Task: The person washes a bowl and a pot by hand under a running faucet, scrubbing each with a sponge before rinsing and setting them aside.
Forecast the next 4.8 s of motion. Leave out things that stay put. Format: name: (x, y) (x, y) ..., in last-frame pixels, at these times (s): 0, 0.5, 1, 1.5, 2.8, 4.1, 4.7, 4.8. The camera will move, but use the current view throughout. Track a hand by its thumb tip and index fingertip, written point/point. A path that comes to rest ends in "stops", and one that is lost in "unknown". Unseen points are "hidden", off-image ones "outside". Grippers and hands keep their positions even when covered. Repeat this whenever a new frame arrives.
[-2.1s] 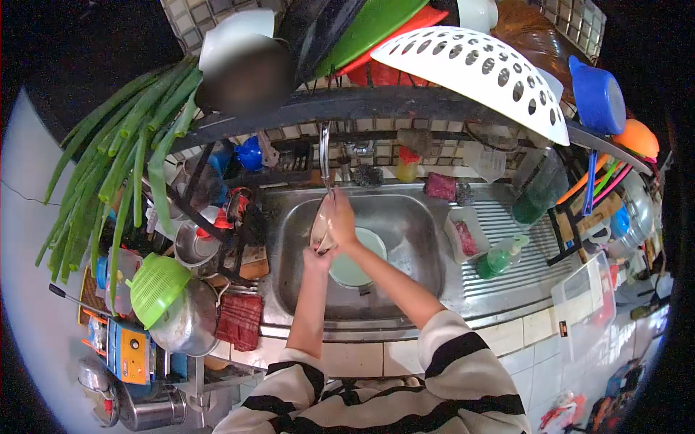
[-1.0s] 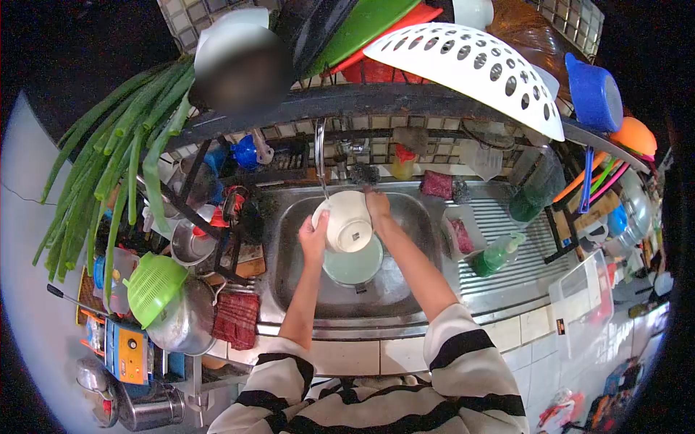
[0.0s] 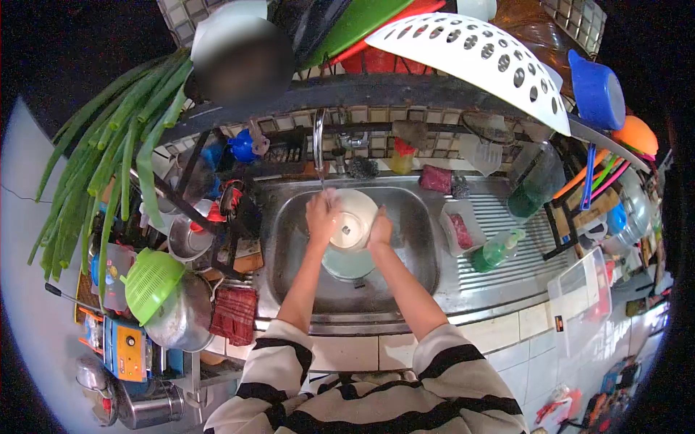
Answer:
cream ceramic bowl: (351, 218) (335, 223) (323, 235) (332, 217) (336, 227) (316, 210) (316, 216) (324, 212)
left hand: (326, 198)/(326, 195) (311, 214)/(322, 213) (303, 210)/(314, 212) (298, 214)/(312, 209) (319, 224)/(340, 217) (285, 211)/(308, 194) (300, 209)/(323, 202) (303, 204)/(310, 202)
right hand: (383, 206)/(368, 213) (365, 197)/(361, 202) (306, 204)/(310, 192) (356, 191)/(348, 202) (330, 222)/(338, 227) (311, 205)/(310, 210) (315, 214)/(319, 207) (325, 202)/(331, 199)

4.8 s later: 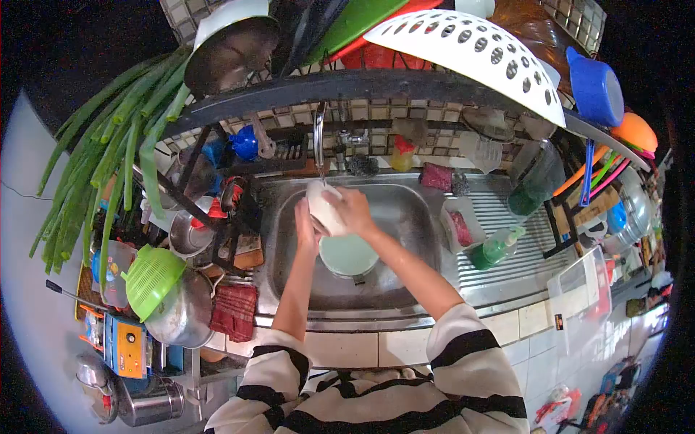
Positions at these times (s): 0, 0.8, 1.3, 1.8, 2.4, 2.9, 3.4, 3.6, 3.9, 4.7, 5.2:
cream ceramic bowl: (325, 208) (323, 220) (345, 228) (324, 211) (318, 220) (332, 214) (350, 202) (330, 211) (321, 211) (344, 202) (345, 204)
left hand: (303, 201)/(311, 198) (287, 211)/(301, 210) (354, 197)/(352, 193) (286, 206)/(299, 205) (287, 207)/(302, 218) (292, 205)/(306, 204) (317, 189)/(330, 196) (301, 196)/(311, 201) (294, 198)/(306, 207) (311, 197)/(322, 194) (322, 182)/(333, 181)
right hand: (325, 198)/(331, 196) (341, 188)/(340, 199) (373, 205)/(368, 217) (359, 195)/(347, 199) (314, 191)/(318, 191) (364, 192)/(353, 202) (386, 189)/(370, 190) (350, 189)/(348, 188) (320, 183)/(324, 181) (375, 183)/(360, 187) (369, 184)/(362, 200)

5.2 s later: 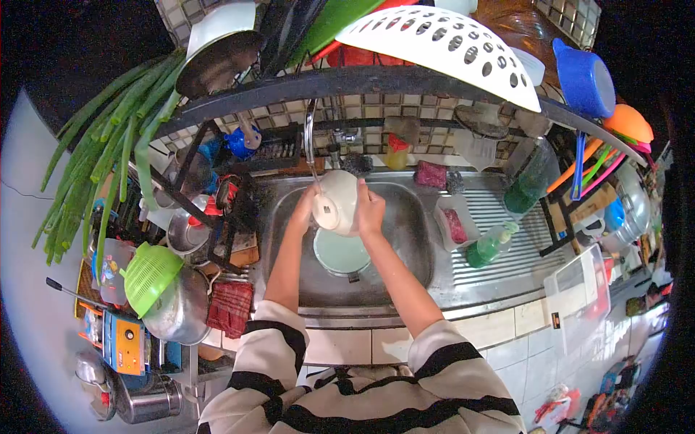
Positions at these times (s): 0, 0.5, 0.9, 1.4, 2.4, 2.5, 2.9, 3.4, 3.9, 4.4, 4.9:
cream ceramic bowl: (338, 202) (309, 205) (328, 215) (330, 214) (314, 218) (316, 215) (318, 210) (340, 217) (312, 212) (319, 206) (344, 209)
left hand: (315, 180)/(326, 179) (279, 195)/(296, 193) (296, 199)/(303, 204) (294, 200)/(301, 201) (288, 201)/(298, 214) (285, 203)/(293, 221) (278, 206)/(295, 204) (334, 191)/(337, 183) (285, 195)/(297, 198) (280, 205)/(296, 195) (325, 190)/(326, 184)
right hand: (361, 182)/(355, 198) (311, 190)/(311, 186) (298, 194)/(310, 179) (361, 190)/(358, 204) (303, 187)/(310, 186) (318, 181)/(323, 183) (339, 179)/(337, 190) (369, 196)/(363, 209) (314, 189)/(316, 179) (352, 185)/(336, 192) (376, 192)/(366, 199)

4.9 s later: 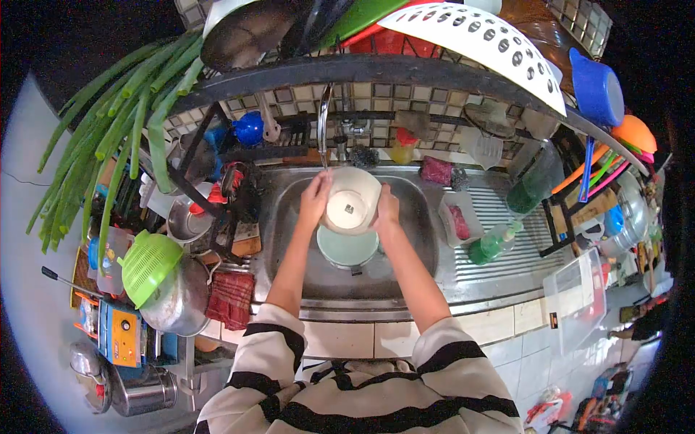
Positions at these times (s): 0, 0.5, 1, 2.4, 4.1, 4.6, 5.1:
cream ceramic bowl: (351, 201) (318, 219) (330, 202) (332, 207) outside outside (220, 13)
left hand: (333, 181)/(334, 175) (295, 197)/(302, 205) (293, 197)/(306, 197) (290, 214)/(309, 204) (305, 252)/(314, 250) unknown
right hand: (383, 185)/(372, 192) (308, 186)/(308, 179) (336, 172)/(340, 170) (362, 186)/(346, 191) outside unknown

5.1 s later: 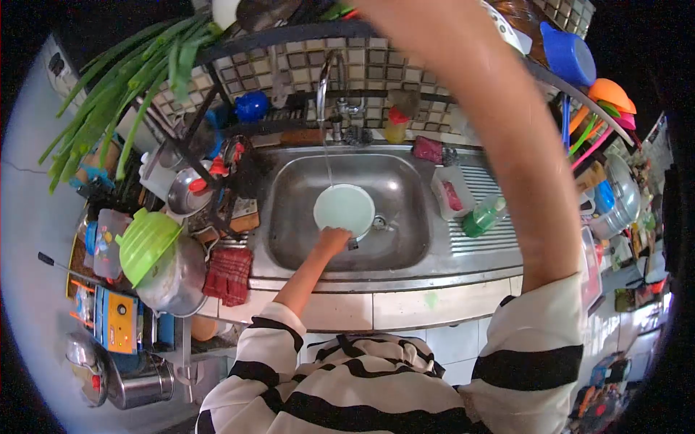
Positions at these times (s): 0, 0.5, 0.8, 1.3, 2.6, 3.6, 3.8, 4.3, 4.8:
white enamel pot with floral print: (344, 213) (348, 205) (349, 200) (364, 195) (357, 199) (352, 217) (349, 222) (322, 220) (311, 229)
pink dish sponge: (452, 195) (452, 195) (452, 195) (452, 195) (448, 189) (409, 213) (374, 164) (356, 128) (361, 117)
left hand: (346, 241)/(348, 236) (343, 239)/(344, 234) (343, 227)/(340, 224) (354, 193)/(343, 192) (322, 182)/(321, 200) (333, 210)/(325, 226) (331, 218)/(323, 234) (324, 240)/(315, 255) (321, 254)/(311, 269)
right hand: outside (433, 250)/(435, 250) (451, 262)/(452, 265) (451, 267)/(450, 269) (448, 196)/(443, 186) (412, 204)/(420, 182) (373, 158)/(378, 124) (358, 119)/(358, 101) (361, 100)/(358, 93)

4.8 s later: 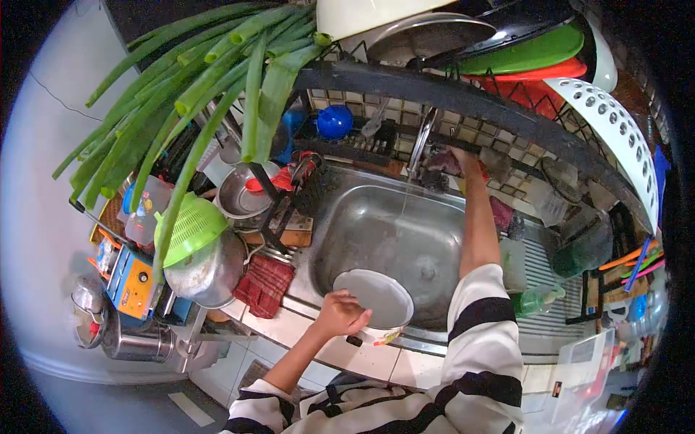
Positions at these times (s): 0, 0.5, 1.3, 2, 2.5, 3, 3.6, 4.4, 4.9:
white enamel pot with floral print: (375, 305) (372, 311) (404, 242) (405, 295) (396, 324) stops
pink dish sponge: (443, 163) (423, 258) (472, 330) (466, 318) (388, 323) (391, 337) (405, 348) (400, 343) (381, 315)
left hand: (369, 309)/(354, 320) (364, 335)/(355, 337) (405, 245)/(390, 255) (392, 313)/(383, 319) (388, 353)/(381, 356) (387, 357)/(382, 358) (385, 350)/(380, 353) (384, 344)/(378, 346) (387, 343)/(380, 347)
right hand: (448, 144)/(446, 135) (431, 251)/(430, 241) (483, 333)/(491, 320) (474, 322)/(480, 312) (391, 329)/(394, 328) (405, 339)/(404, 339) (415, 350)/(410, 346) (408, 343)/(403, 346) (390, 319)/(382, 316)

